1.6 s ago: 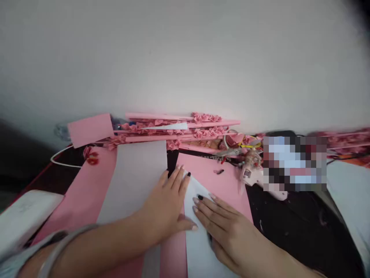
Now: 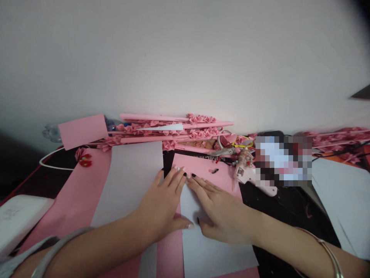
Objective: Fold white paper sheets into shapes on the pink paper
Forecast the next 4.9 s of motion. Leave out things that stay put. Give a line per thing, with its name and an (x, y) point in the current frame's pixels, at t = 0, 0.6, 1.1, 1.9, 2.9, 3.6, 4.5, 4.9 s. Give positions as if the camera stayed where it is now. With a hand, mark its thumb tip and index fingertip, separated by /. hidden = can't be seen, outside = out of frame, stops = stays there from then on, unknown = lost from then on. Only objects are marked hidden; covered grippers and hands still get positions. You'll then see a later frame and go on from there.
white paper sheet with slanted edge: (208, 236) (208, 233) (211, 234) (219, 212) (204, 186) (209, 231) (201, 219) (201, 217)
right hand: (206, 220)/(189, 183) (244, 242)/(222, 207) (262, 243)/(242, 226) (247, 191)/(247, 196) (229, 200)/(226, 185) (251, 203)/(237, 198) (223, 201)/(219, 202) (227, 191)/(230, 206)

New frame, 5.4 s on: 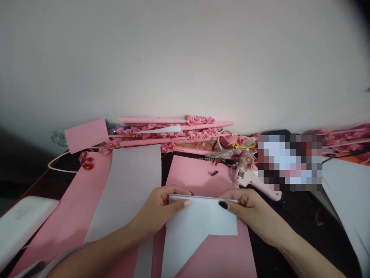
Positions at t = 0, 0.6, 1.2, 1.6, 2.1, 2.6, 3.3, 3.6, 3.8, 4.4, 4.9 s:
white paper sheet with slanted edge: (194, 222) (195, 228) (196, 237) (196, 242) (203, 237) (205, 257) (198, 232) (194, 219) (195, 220) (189, 208) (194, 205)
left hand: (190, 200)/(191, 198) (191, 207)/(193, 208) (192, 217)/(194, 216) (197, 215)/(196, 227) (193, 212)/(187, 214) (197, 221)/(195, 225) (186, 200)/(182, 205) (183, 193)/(178, 198) (183, 195)/(185, 188) (179, 192)/(184, 182) (180, 187)/(175, 165)
right hand: (222, 202)/(216, 207) (219, 208)/(215, 213) (213, 214)/(216, 223) (213, 218)/(214, 229) (222, 210)/(227, 222) (213, 225)/(214, 239) (230, 199)/(254, 212) (242, 186)/(231, 186) (230, 194)/(224, 187) (236, 194)/(220, 186) (232, 187)/(231, 168)

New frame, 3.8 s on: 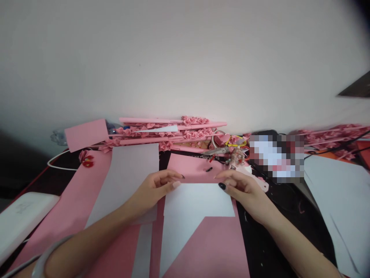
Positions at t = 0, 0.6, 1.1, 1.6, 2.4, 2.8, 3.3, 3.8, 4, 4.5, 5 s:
white paper sheet with slanted edge: (191, 207) (185, 197) (190, 195) (193, 191) (190, 207) (192, 217) (191, 229) (185, 238) (183, 239) (184, 223) (190, 216)
left hand: (180, 185)/(182, 180) (176, 184)/(181, 175) (177, 179)/(173, 160) (186, 196)/(185, 178) (185, 196)/(185, 197) (185, 197)/(181, 205) (191, 210)/(190, 220) (192, 209)/(183, 226) (191, 208)/(182, 224) (184, 197)/(176, 208) (181, 187)/(159, 195)
right hand: (221, 184)/(216, 178) (226, 182)/(213, 177) (223, 178)/(223, 162) (216, 187)/(213, 174) (221, 194)/(217, 192) (218, 195)/(217, 200) (207, 208)/(207, 216) (201, 210)/(199, 222) (200, 207)/(214, 218) (211, 195)/(231, 203) (217, 187)/(237, 195)

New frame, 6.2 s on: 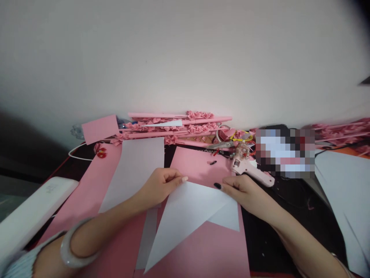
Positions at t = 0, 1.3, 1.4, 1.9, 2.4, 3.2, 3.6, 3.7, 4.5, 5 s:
white paper sheet with slanted edge: (194, 208) (199, 180) (198, 178) (198, 175) (195, 195) (189, 219) (185, 214) (185, 212) (185, 216) (205, 200)
left hand: (186, 176)/(176, 188) (184, 178)/(187, 168) (185, 182)/(186, 164) (181, 180)/(187, 177) (185, 180)/(185, 179) (195, 195)/(195, 202) (190, 190)/(189, 199) (189, 189)/(188, 198) (194, 193)/(194, 200) (181, 176)/(182, 183)
right hand: (221, 182)/(240, 193) (222, 177)/(218, 168) (219, 181)/(216, 166) (225, 184)/(220, 180) (221, 179)/(221, 183) (201, 196)/(200, 204) (215, 192)/(217, 200) (219, 191)/(221, 198) (206, 195)/(209, 205) (232, 178)/(236, 186)

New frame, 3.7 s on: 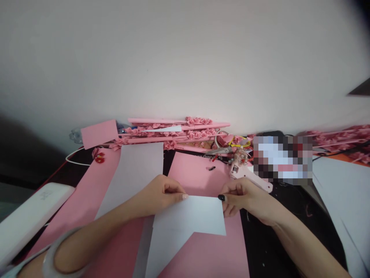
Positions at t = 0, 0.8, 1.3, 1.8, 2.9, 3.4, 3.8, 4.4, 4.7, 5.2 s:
white paper sheet with slanted edge: (184, 220) (183, 224) (204, 207) (199, 198) (194, 195) (195, 201) (191, 192) (191, 194) (190, 194) (192, 201)
scissors with red and yellow handles: (228, 149) (228, 149) (228, 149) (228, 149) (228, 149) (228, 149) (228, 149) (235, 139) (243, 128) (268, 96)
left hand: (188, 196)/(186, 205) (192, 200)/(193, 207) (180, 182)/(181, 190) (186, 212)/(189, 165) (183, 181)/(183, 189) (188, 192)/(190, 194) stops
right hand: (218, 198)/(220, 206) (205, 202)/(207, 212) (230, 185)/(235, 192) (222, 185)/(222, 188) (218, 190)/(214, 190) (224, 182)/(218, 181) (259, 150)/(252, 144) (260, 133)/(254, 130) (272, 125)/(268, 121) (278, 129)/(282, 129)

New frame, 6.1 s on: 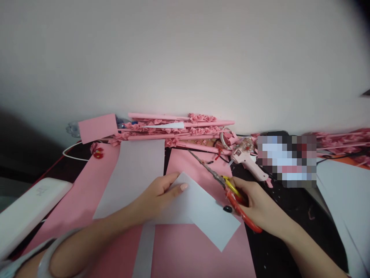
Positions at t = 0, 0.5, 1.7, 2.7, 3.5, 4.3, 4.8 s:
white paper sheet with slanted edge: (194, 207) (194, 203) (196, 208) (199, 213) (199, 214) (196, 211) (196, 211)
scissors with red and yellow handles: (223, 182) (219, 192) (220, 201) (221, 201) (229, 188) (249, 123) (230, 121)
left hand: (187, 184)/(179, 195) (185, 180)/(176, 191) (184, 184)/(171, 195) (185, 186)/(174, 199) (187, 186)/(173, 198) (188, 183)/(182, 196) (189, 183)/(182, 195)
right hand: (228, 201)/(233, 201) (230, 211)/(233, 210) (229, 220)/(236, 218) (227, 226)/(239, 219) (233, 204)/(244, 209) (255, 125)/(251, 118) (237, 124)/(236, 120)

